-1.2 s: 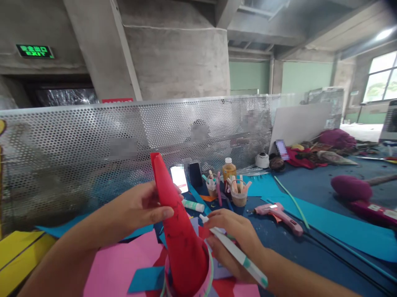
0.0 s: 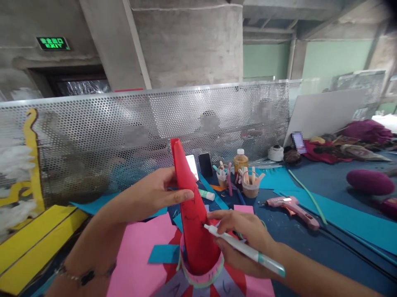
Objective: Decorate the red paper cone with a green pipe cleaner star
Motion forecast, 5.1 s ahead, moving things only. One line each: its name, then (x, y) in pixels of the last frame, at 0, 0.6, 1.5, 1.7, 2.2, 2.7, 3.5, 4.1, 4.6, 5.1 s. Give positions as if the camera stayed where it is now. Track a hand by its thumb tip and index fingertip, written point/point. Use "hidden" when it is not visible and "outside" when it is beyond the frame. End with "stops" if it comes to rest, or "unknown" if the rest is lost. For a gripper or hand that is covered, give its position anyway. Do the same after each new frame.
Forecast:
red paper cone with lettered strips on its base: (194, 219) (193, 221) (197, 219) (198, 219) (196, 221) (197, 219) (198, 206) stops
white marker with teal end: (244, 249) (243, 249) (254, 209) (255, 217) (247, 227) (243, 227) (247, 224) (258, 230) (248, 218) (246, 218)
left hand: (193, 193)/(195, 186) (194, 192)/(194, 188) (191, 194)/(194, 189) (190, 199)/(197, 191) (189, 199)/(195, 187) (191, 195)/(196, 189) (195, 182)/(195, 174) (198, 182)/(196, 177) (195, 184)/(196, 169) (193, 167)/(191, 152)
right hand: (218, 241)/(218, 238) (220, 240)/(217, 237) (235, 194)/(226, 193) (234, 200)/(225, 199) (225, 211)/(217, 210) (225, 211)/(216, 210) (228, 213)/(230, 215) (235, 212)/(219, 209) (232, 203)/(220, 202) (229, 206)/(228, 213)

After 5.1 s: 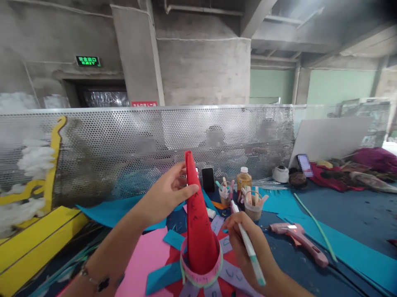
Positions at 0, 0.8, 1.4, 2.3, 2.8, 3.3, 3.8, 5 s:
white marker with teal end: (247, 243) (249, 249) (251, 256) (235, 260) (232, 260) (232, 259) (238, 255) (237, 255)
left hand: (199, 183)/(198, 167) (189, 174)/(195, 165) (191, 170)/(200, 165) (202, 188)/(205, 184) (203, 187)/(206, 183) (201, 186)/(205, 181) stops
right hand: (231, 227)/(229, 234) (229, 231)/(225, 236) (232, 236)/(217, 230) (218, 248)/(213, 242) (218, 248)/(212, 242) (218, 246)/(212, 242) (221, 244)/(218, 237) (222, 244)/(218, 238)

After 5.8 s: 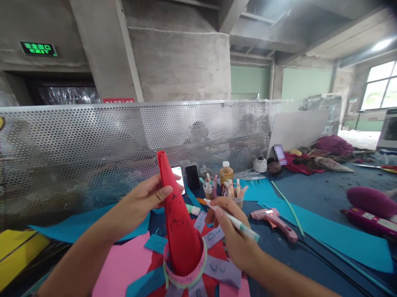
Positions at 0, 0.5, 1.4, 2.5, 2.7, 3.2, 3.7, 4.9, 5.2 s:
white marker with teal end: (232, 220) (225, 266) (213, 264) (211, 262) (211, 261) (212, 259) (214, 258) (214, 257) (218, 255)
right hand: (218, 208)/(211, 210) (207, 261)/(196, 259) (195, 256)/(190, 255) (195, 253)/(187, 251) (195, 252)/(188, 251) (195, 248)/(190, 246) (199, 246)/(194, 244) (199, 247)/(194, 244) (200, 245)/(197, 241)

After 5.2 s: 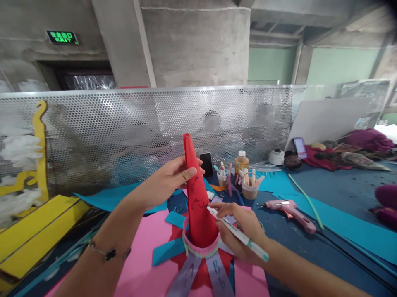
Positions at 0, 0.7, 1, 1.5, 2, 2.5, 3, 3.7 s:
red paper cone with lettered strips on its base: (198, 201) (193, 194) (190, 207) (190, 202) (197, 205) (198, 205) (192, 200) (156, 184)
white marker with teal end: (238, 233) (247, 223) (246, 219) (247, 219) (243, 221) (242, 229) (245, 222) (223, 224)
left hand: (198, 166)/(202, 164) (192, 164)/(192, 152) (192, 161)/(192, 147) (193, 171)/(189, 158) (192, 170)/(196, 151) (200, 174)/(202, 162) (186, 169)/(195, 152) (152, 160)/(160, 144)
right hand: (220, 223)/(218, 219) (231, 210)/(229, 204) (232, 206)/(229, 203) (232, 206)/(229, 201) (228, 208)/(221, 201) (225, 213)/(221, 210) (230, 205)/(222, 205) (230, 222)/(221, 218)

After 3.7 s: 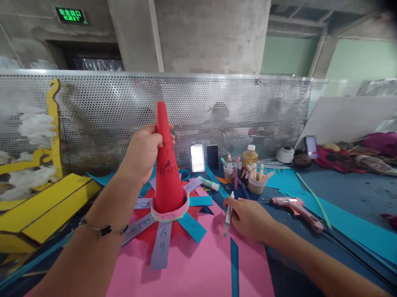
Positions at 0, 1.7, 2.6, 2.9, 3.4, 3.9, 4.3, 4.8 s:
red paper cone with lettered strips on its base: (167, 169) (172, 177) stops
white marker with teal end: (229, 214) (220, 215) stops
short light green pipe cleaner: hidden hidden (213, 220) (207, 232) (207, 237) (207, 239) (206, 238) (203, 235)
left hand: (165, 145)/(173, 130) (191, 129)/(198, 113) (206, 231)/(204, 231) (208, 238)/(205, 235) (207, 246)/(202, 249) (211, 250)/(202, 255) (210, 241)/(203, 249) (206, 235)/(204, 246)
right hand: (235, 213)/(226, 208) outside (225, 214)/(215, 210) (212, 234)/(209, 235) (211, 237)/(209, 239) (210, 236)/(214, 243) (210, 237)/(211, 243) (210, 238)/(202, 235)

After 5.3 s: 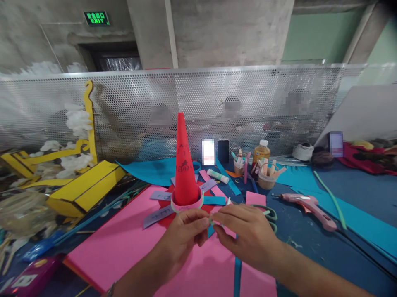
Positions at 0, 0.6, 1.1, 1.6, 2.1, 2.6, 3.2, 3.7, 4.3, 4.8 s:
short light green pipe cleaner: (212, 219) (213, 219) (213, 221) (214, 222) (213, 223) (212, 221) (209, 216) (208, 219) (207, 220) (212, 238)
left hand: (213, 220)/(212, 226) (214, 215)/(210, 228) (211, 225)/(217, 221) (210, 226)/(217, 225) (211, 225)/(216, 227) (220, 227)/(219, 229) (213, 218)/(214, 223) (212, 223)/(211, 226) (211, 225)/(211, 232) (206, 263)/(208, 261)
right hand: (218, 222)/(209, 220) (218, 224)/(216, 230) (222, 222)/(217, 228) (222, 224)/(220, 231) (221, 223)/(218, 227) (222, 221)/(219, 226) (219, 222)/(215, 227) (222, 223)/(214, 227) (217, 224)/(214, 229) (215, 242)/(214, 249)

